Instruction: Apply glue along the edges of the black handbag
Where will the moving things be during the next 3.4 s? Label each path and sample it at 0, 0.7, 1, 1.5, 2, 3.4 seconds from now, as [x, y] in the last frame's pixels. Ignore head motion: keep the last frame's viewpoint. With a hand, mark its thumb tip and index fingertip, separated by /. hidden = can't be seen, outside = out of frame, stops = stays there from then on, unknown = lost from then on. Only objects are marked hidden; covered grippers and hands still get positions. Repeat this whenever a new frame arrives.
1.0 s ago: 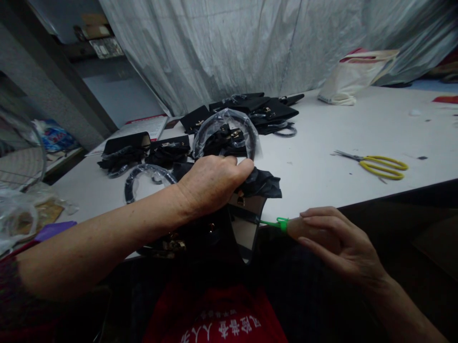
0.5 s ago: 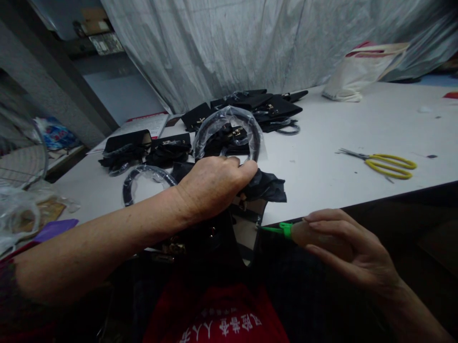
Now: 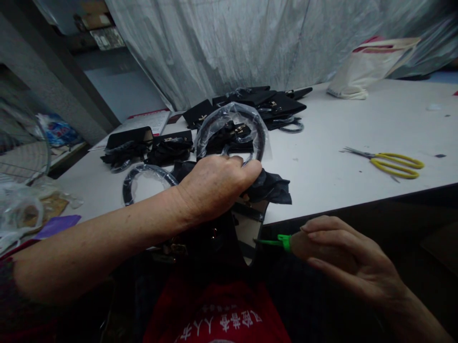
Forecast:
black handbag with plastic-wrapped handles: [220, 226] [220, 230] [219, 233] [220, 238] [221, 241] [225, 246]
glue bottle with green nozzle: [318, 250] [319, 248] [320, 251] [322, 271] stops
left hand: [241, 176]/[245, 175] [237, 179]/[243, 177] [236, 183]/[244, 180] [234, 191]/[243, 189] [231, 198]/[241, 196] [231, 206]/[239, 204]
right hand: [308, 250]/[306, 234] [311, 258]/[311, 241] [312, 258]/[313, 243] [314, 273]/[311, 256] [314, 271]/[311, 254] [311, 264]/[312, 248]

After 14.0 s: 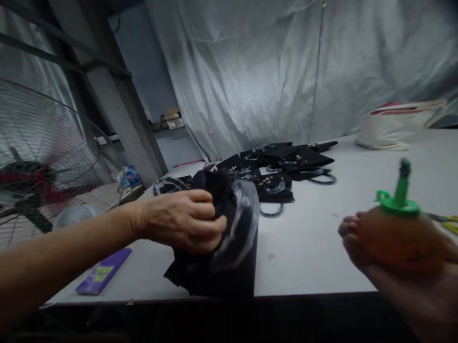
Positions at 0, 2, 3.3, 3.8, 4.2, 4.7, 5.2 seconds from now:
black handbag with plastic-wrapped handles: [218, 248] hidden hidden hidden hidden [214, 258] [208, 278]
glue bottle with green nozzle: [399, 238] [308, 237] [272, 201] [259, 199] [249, 197] [327, 244] [265, 233]
right hand: [412, 229]/[383, 211] [328, 226]/[272, 210] [283, 183]/[250, 183] unknown

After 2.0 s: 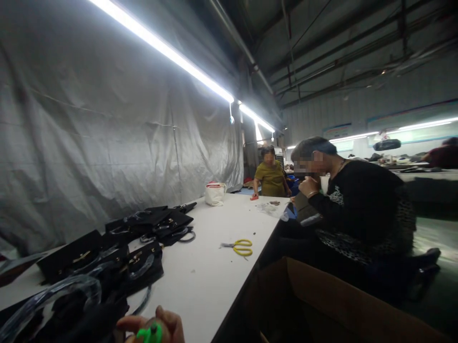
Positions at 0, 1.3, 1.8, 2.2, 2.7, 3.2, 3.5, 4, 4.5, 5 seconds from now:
glue bottle with green nozzle: [153, 335] [116, 307] [93, 316] [71, 325] [161, 334] outside outside outside outside outside
right hand: [169, 305]/[115, 323] [134, 271]/[81, 296] unknown

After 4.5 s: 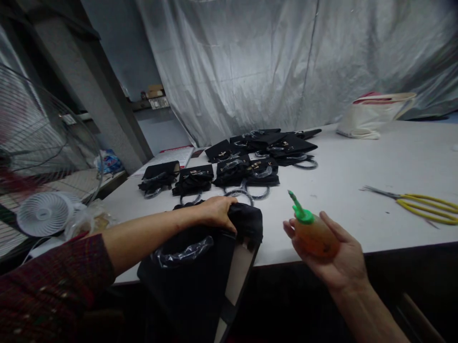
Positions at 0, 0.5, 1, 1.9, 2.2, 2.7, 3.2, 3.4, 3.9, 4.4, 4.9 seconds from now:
black handbag with plastic-wrapped handles: [200, 272] [202, 276] [207, 273] [208, 275] [207, 275] [208, 276] [208, 272] stops
glue bottle with green nozzle: [315, 237] [329, 264] [318, 255] [301, 240] [299, 245] [301, 252] [304, 259] [306, 276] [304, 263] [305, 264] [308, 278]
left hand: [236, 234]/[237, 215] [236, 235]/[238, 224] [243, 225]/[236, 222] stops
right hand: [315, 218]/[300, 215] [331, 245]/[323, 242] [311, 248]/[312, 239] [292, 242]/[292, 231] [291, 246]/[290, 236] [293, 255]/[289, 245] [299, 266]/[294, 253] [299, 279]/[292, 265] [301, 267]/[298, 253] [300, 269]/[296, 254] [302, 281]/[297, 266]

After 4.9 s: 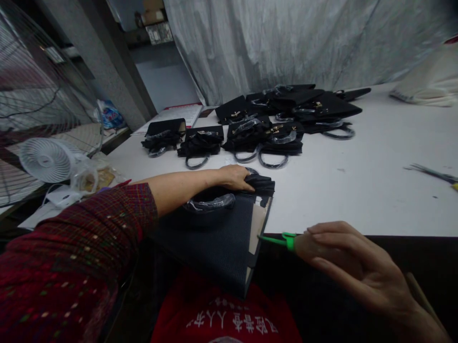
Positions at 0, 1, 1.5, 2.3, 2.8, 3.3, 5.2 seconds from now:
black handbag with plastic-wrapped handles: [213, 230] [212, 230] [212, 231] [210, 233] [208, 237] [211, 226] [242, 209]
glue bottle with green nozzle: [326, 253] [326, 257] [331, 273] [325, 270] [326, 276] [329, 279] [344, 251]
left hand: [255, 191]/[246, 184] [254, 191]/[248, 184] [254, 192]/[246, 184] [251, 193]/[244, 188] [249, 194]/[243, 186] [246, 180]/[239, 174] [257, 180]/[246, 157]
right hand: [316, 255]/[315, 240] [321, 268]/[318, 252] [321, 277]/[318, 262] [312, 265]/[311, 254] [311, 272]/[311, 258] [316, 280]/[316, 261] [329, 259]/[331, 242]

